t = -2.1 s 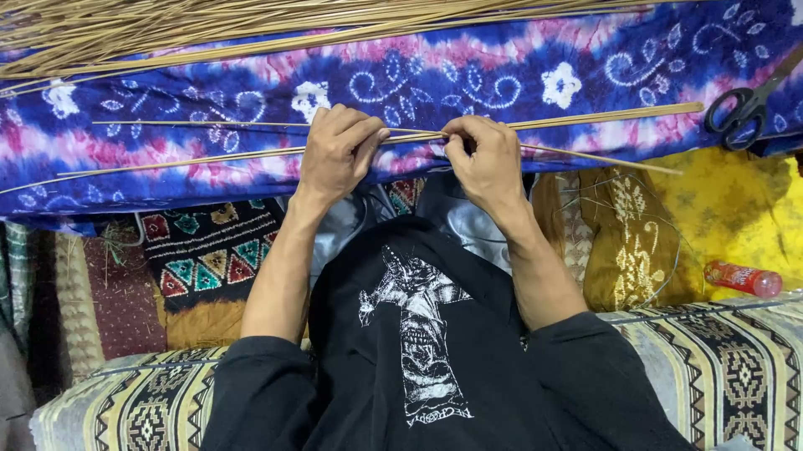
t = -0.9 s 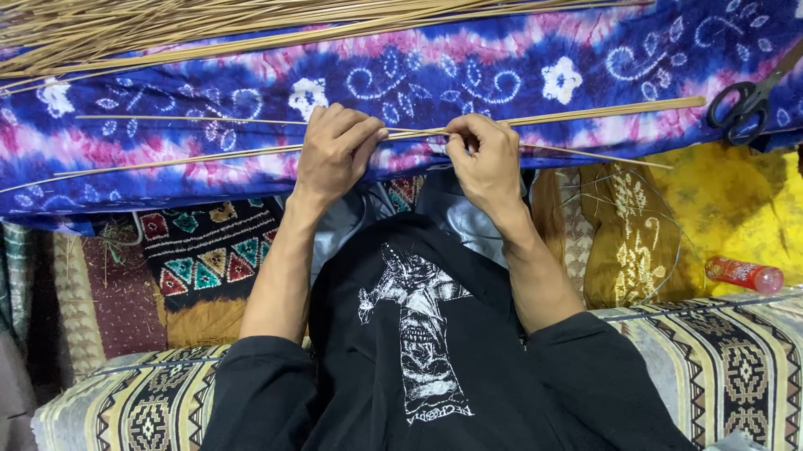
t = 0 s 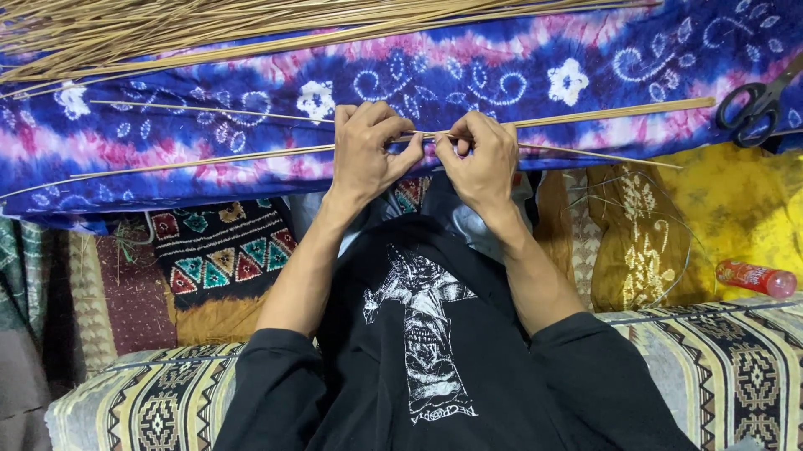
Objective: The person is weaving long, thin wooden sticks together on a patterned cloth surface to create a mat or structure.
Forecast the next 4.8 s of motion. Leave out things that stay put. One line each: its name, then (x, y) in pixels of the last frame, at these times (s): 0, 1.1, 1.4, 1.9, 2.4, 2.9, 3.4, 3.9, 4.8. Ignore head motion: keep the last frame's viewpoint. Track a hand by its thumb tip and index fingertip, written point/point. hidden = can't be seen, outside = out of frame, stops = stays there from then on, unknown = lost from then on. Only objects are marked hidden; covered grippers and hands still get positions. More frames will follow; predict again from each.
left hand: (425, 131)/(413, 134) (412, 131)/(411, 136) (412, 130)/(411, 136) (408, 133)/(410, 136) (409, 135)/(410, 137) (405, 132)/(409, 134) (399, 130)/(409, 136) (408, 131)/(407, 120) (400, 132)/(405, 119)

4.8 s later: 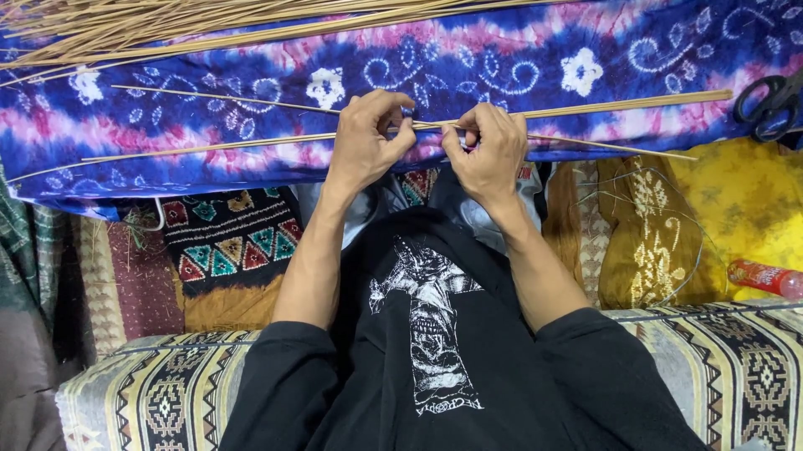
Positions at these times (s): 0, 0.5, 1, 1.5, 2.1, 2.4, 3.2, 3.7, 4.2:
long thin wooden stick: (404, 121) (405, 121) (406, 121) (407, 121) (420, 117) stops
left hand: (410, 122)/(415, 109) (406, 124)/(402, 115) (398, 128)/(390, 119) (401, 127)/(396, 111) (403, 119)/(393, 120) (411, 124)/(407, 124) (397, 121)/(402, 121) stops
right hand: (441, 124)/(459, 129) (441, 125)/(459, 130) (446, 125)/(459, 131) (446, 125)/(459, 131) (437, 118)/(453, 120) (425, 118)/(439, 121) (423, 118)/(436, 123) stops

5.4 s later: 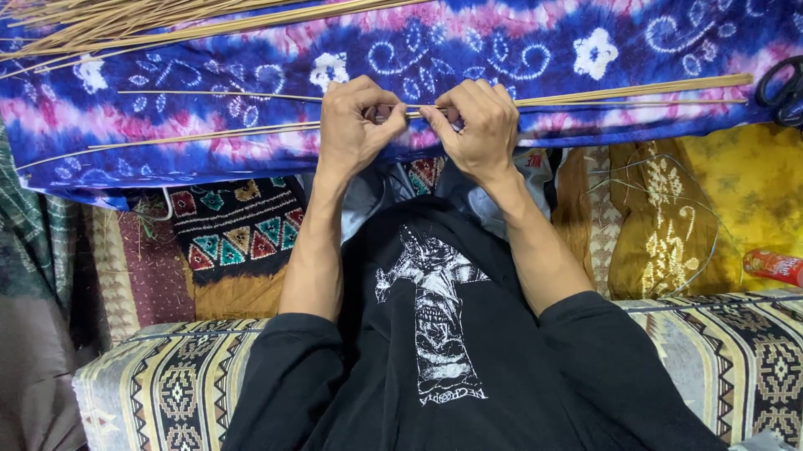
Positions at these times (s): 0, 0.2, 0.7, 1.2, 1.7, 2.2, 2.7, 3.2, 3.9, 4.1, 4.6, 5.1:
left hand: (406, 110)/(401, 109) (401, 112)/(401, 109) (415, 117)/(406, 106) (407, 107)/(404, 106) (384, 85)/(390, 87) (398, 105)/(398, 103) (390, 94)/(393, 97) (400, 104)/(400, 104) (379, 84)/(383, 82) (397, 104)/(397, 92) (398, 108)/(395, 104) (395, 101)/(392, 100)

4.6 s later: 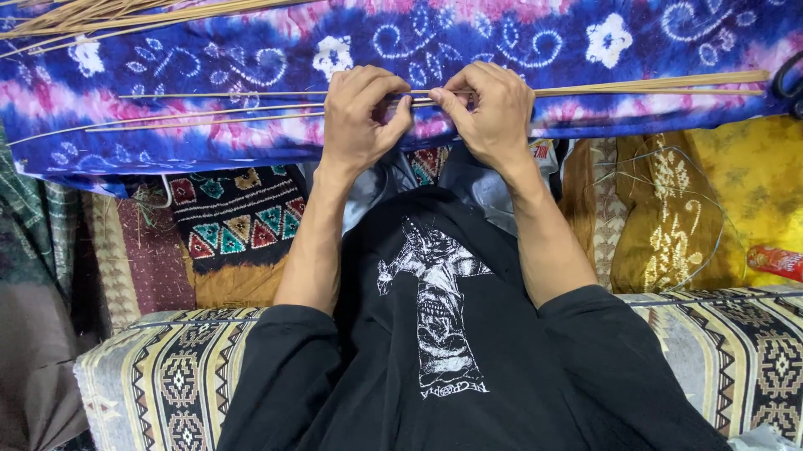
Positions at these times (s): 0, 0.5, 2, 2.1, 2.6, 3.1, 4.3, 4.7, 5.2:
left hand: (408, 99)/(406, 94) (405, 91)/(402, 90) (414, 104)/(399, 84) (411, 102)/(403, 87) (402, 91)/(399, 85) (385, 74)/(387, 76) (395, 92)/(389, 101) (394, 97)/(392, 98) (388, 85)/(391, 90)

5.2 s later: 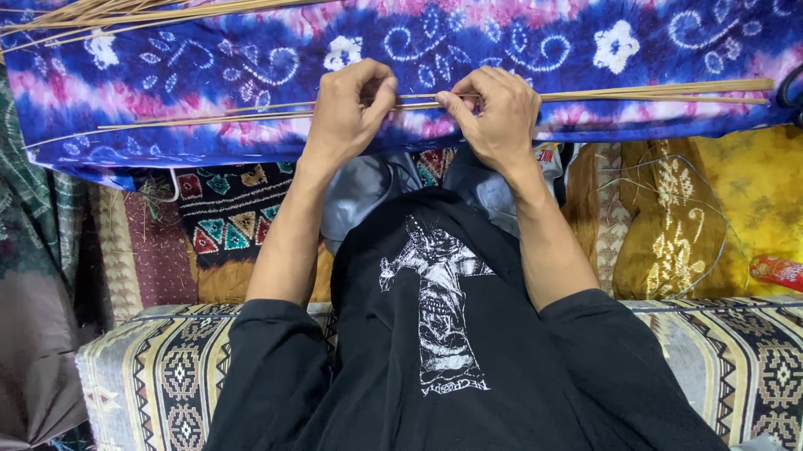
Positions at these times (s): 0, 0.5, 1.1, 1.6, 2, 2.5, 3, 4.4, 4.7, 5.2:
left hand: (391, 84)/(395, 90) (405, 100)/(406, 92) (401, 100)/(404, 96) (399, 100)/(405, 95) (407, 102)/(407, 97) (405, 100)/(406, 96) (397, 101)/(406, 97) (395, 102)/(406, 95) (402, 99)/(406, 98) (393, 100)/(404, 98)

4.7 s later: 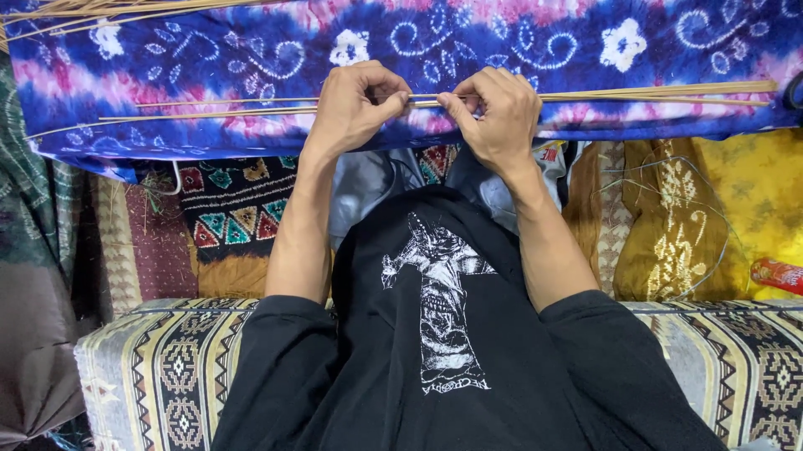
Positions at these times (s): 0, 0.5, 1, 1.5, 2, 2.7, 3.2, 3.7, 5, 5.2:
long thin wooden stick: (450, 95) (451, 95) (445, 92) (439, 94) (436, 93) (437, 91) (457, 82) (544, 63) (527, 68) (527, 67)
left hand: (404, 98)/(408, 96) (395, 99)/(407, 97) (392, 98)/(407, 94) (403, 99)/(412, 95) (403, 98)/(413, 93) (404, 98)/(414, 91) (393, 79)/(408, 73) (475, 56)/(459, 57) (467, 71)/(478, 66) (475, 68)/(480, 64)
right hand: (435, 93)/(459, 104) (435, 92)/(459, 103) (439, 90)/(459, 100) (419, 95)/(440, 102) (430, 92)/(435, 100) (439, 90)/(438, 99) (447, 83)/(444, 82) (507, 63)/(506, 61) (507, 68)/(517, 69) (506, 68)/(516, 69)

